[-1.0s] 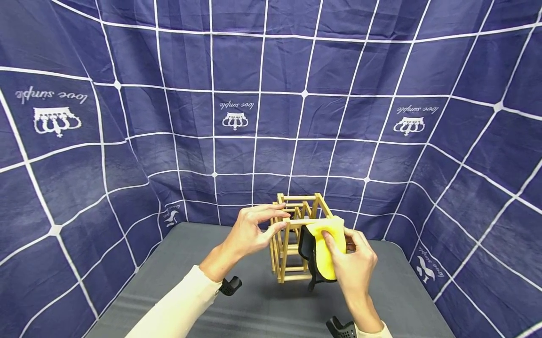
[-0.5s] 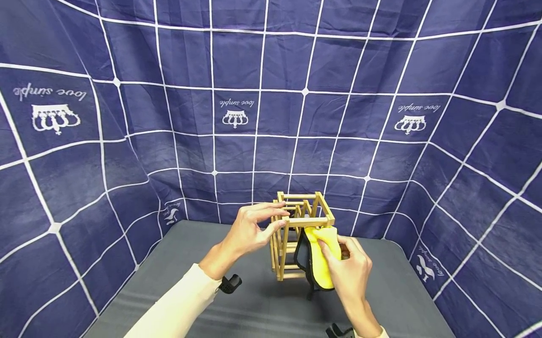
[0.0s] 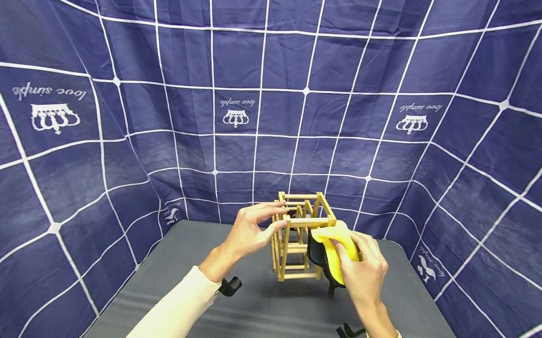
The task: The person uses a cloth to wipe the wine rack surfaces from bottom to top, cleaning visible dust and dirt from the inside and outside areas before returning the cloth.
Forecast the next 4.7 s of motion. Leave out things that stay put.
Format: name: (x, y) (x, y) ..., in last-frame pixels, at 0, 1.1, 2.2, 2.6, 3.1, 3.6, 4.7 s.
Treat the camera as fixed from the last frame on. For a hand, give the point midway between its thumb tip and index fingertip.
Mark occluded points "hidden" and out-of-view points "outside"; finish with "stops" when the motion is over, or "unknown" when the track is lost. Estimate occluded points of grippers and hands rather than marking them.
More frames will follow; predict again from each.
yellow and black cloth: (332, 250) (311, 219) (330, 235) (333, 212) (329, 215) (329, 222) (363, 244)
right hand: (339, 237) (294, 224) (335, 221) (333, 202) (329, 203) (328, 209) (365, 239)

